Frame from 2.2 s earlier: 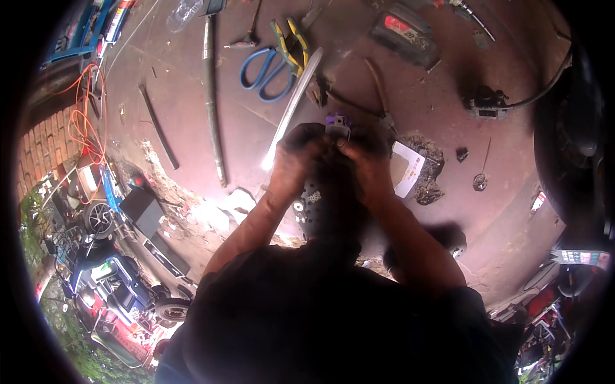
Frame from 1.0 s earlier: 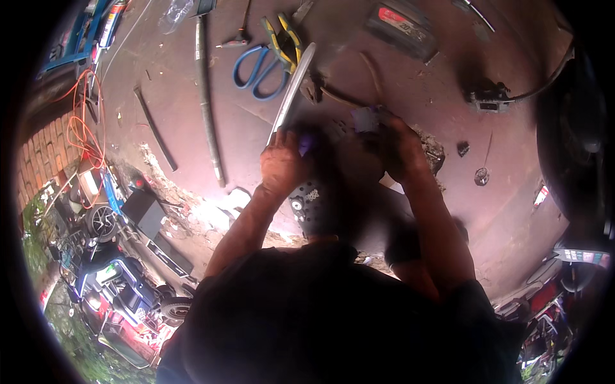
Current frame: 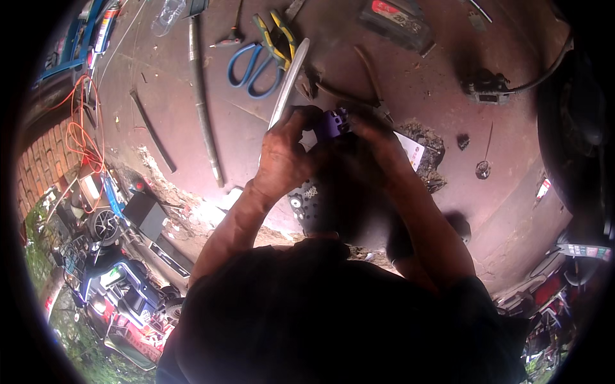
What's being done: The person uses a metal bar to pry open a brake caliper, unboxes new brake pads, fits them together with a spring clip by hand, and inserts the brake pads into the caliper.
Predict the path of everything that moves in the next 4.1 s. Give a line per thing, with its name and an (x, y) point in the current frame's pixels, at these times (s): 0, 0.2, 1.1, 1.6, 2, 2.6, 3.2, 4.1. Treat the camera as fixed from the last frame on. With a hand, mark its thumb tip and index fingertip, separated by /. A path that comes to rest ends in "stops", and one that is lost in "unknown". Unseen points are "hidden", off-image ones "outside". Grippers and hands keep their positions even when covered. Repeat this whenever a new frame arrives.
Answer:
purple brake pad: (329, 126) (330, 127) (323, 142) (328, 135) (326, 131) (325, 132) (326, 134) (330, 149)
purple brake pad: (341, 122) (341, 124) (337, 129) (335, 131) (331, 126) (330, 126) (331, 127) (336, 142)
small metal spring clip: hidden hidden hidden hidden hidden (325, 118) (325, 120) (325, 138)
left hand: (321, 140)/(322, 114) (323, 144)/(323, 116) (327, 146)/(325, 118) (323, 149)/(323, 130) (321, 144)/(321, 131) (321, 141)/(323, 129) (325, 140)/(319, 111) (316, 151)/(315, 136)
right hand: (355, 120)/(344, 109) (352, 124)/(341, 110) (339, 137)/(338, 120) (336, 148)/(336, 120) (331, 146)/(334, 127) (333, 142)/(335, 127) (339, 141)/(337, 126) (336, 153)/(336, 135)

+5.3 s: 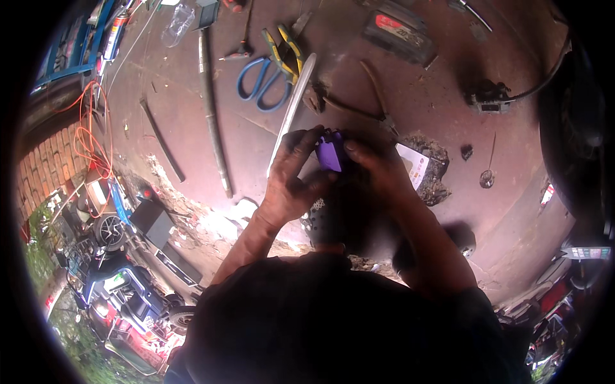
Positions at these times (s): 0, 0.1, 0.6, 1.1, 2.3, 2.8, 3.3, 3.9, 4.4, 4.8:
purple brake pad: (329, 155) (325, 155) (319, 149) (317, 147) (298, 153) (300, 157) hidden hidden hidden hidden
purple brake pad: (337, 146) (336, 148) (332, 148) (330, 149) (339, 154) (344, 155) (340, 165) (334, 168) (331, 175) (331, 173)
small metal spring clip: (328, 132) (327, 132) (326, 132) (332, 134) (336, 141) (336, 140) (329, 154) (326, 155) stops
left hand: (329, 173)/(319, 126) (326, 174)/(317, 126) (323, 171)/(312, 125) (316, 164)/(315, 133) (298, 160)/(302, 146) (294, 159)/(298, 152) (316, 165)/(317, 154) (314, 166)/(319, 159) stops
right hand: (352, 145)/(342, 137) (350, 145)/(339, 137) (343, 148)/(335, 129) (337, 145)/(338, 131) (346, 156)/(343, 132) (353, 158)/(350, 135) (347, 170)/(340, 137) (338, 178)/(333, 142) (339, 182)/(331, 149) (339, 179)/(331, 149)

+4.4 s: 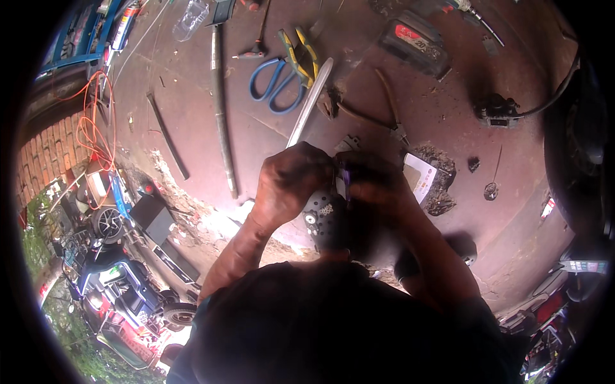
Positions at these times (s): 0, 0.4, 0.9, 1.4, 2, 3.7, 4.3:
purple brake pad: hidden hidden hidden hidden (335, 172) (334, 151) (338, 150)
purple brake pad: (344, 181) (343, 179) (342, 176) (344, 168) (345, 169) (351, 146) (349, 149)
small metal spring clip: (337, 165) (337, 161) (338, 159) (340, 158) (343, 157) (344, 141) (345, 139)
left hand: (325, 172)/(328, 167) (327, 172)/(329, 164) (331, 173)/(331, 163) (325, 162)/(330, 159) (329, 157)/(332, 155) (328, 168)/(333, 144) (336, 164)/(334, 142)
right hand: (352, 189)/(344, 156) (352, 186)/(344, 155) (349, 188)/(347, 152) (347, 180)/(356, 137) (352, 177)/(350, 141) (352, 161)/(356, 129) (347, 163)/(350, 132)

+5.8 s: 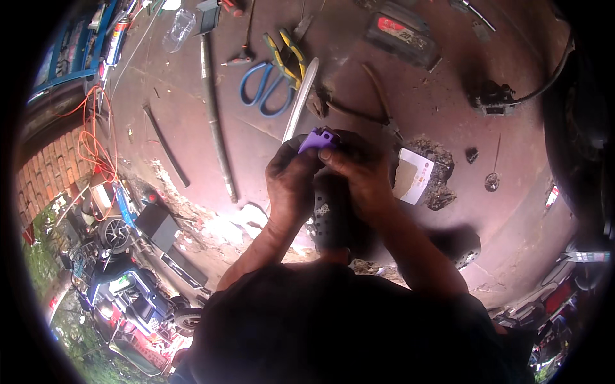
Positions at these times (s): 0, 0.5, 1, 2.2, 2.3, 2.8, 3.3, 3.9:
purple brake pad: (316, 142) (331, 145) (334, 154) (453, 124) (470, 124) (496, 119) (505, 127) (494, 117)
purple brake pad: (327, 137) (336, 141) hidden hidden hidden (499, 126) (506, 133) (496, 122)
small metal spring clip: (322, 131) (334, 135) hidden hidden hidden (487, 118) (501, 130) (491, 117)
dark brake caliper with hose: (496, 100) (496, 100) (496, 100) (489, 119) (492, 122) (494, 116) (495, 116) (489, 110)
left hand: (316, 154)/(320, 141) (327, 161)/(325, 140) (328, 159)/(325, 140) (449, 122)/(444, 114) (464, 125)/(462, 117) (489, 126)/(490, 108) (494, 134)/(507, 123) (486, 126)/(493, 112)
right hand: (327, 155)/(324, 142) (335, 156)/(338, 142) (347, 160)/(348, 145) (512, 116)/(481, 89) (519, 126)/(479, 91) (526, 127)/(487, 88) (527, 129)/(485, 87) (518, 121)/(481, 85)

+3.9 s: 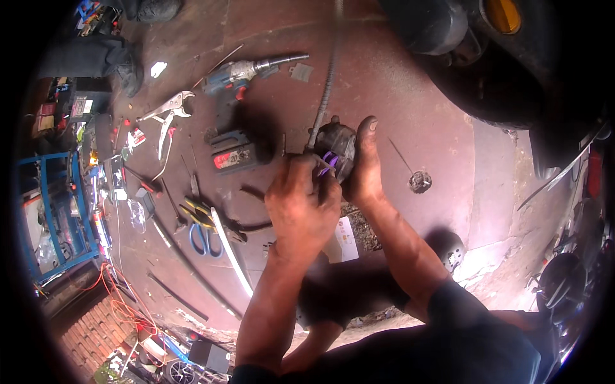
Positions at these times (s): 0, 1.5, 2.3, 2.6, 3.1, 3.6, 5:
purple brake pad: (327, 162) (331, 165) (293, 186) (294, 191) (290, 188) (287, 188) (283, 189)
dark brake caliper with hose: (335, 148) (342, 148) (351, 155) (356, 156) (347, 147) (337, 141) (335, 139)
shiny flat metal pry bar: (230, 252) (230, 252) (230, 252) (230, 252) (230, 252) (230, 252) (275, 234)
left hand: (328, 176)/(318, 162) (330, 172)/(325, 164) (288, 189)/(285, 186) (290, 193)/(287, 190) (292, 185)/(291, 183) (290, 183)/(281, 177) (253, 296)/(258, 289)
right hand: (377, 120)/(323, 127) (373, 120)/(333, 129) (385, 121)/(348, 122) (394, 120)/(351, 123) (384, 118)/(345, 115) (350, 112)/(333, 109) (343, 104)/(337, 104)

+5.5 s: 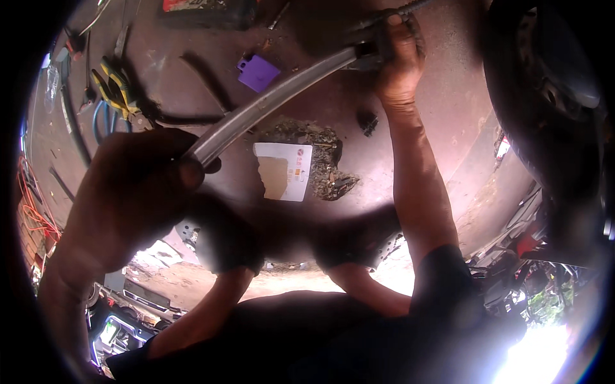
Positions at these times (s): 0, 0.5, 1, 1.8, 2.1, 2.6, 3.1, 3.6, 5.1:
dark brake caliper with hose: (369, 46) (377, 50) (374, 47) (376, 56) (377, 58) (379, 59) (381, 52) (379, 56) (384, 54)
shiny flat metal pry bar: (259, 108) (291, 101) (286, 116) (300, 125) (301, 126) (303, 131) (284, 123) (262, 91) (264, 72)
left hand: (198, 162)/(199, 171) (228, 153)/(221, 183) (240, 177)/(242, 196) (259, 190)/(264, 197) (259, 191)/(264, 196) (262, 197)/(266, 199) (236, 181)/(232, 195) (200, 146)/(202, 143) (218, 132)/(207, 143)
right hand: (399, 20)/(391, 20) (396, 20)/(389, 21) (404, 16)/(389, 14) (411, 24)/(393, 21) (413, 25)/(394, 20) (413, 23)/(393, 20) (419, 29)/(389, 28) (416, 36)/(391, 32) (409, 27)/(396, 26)

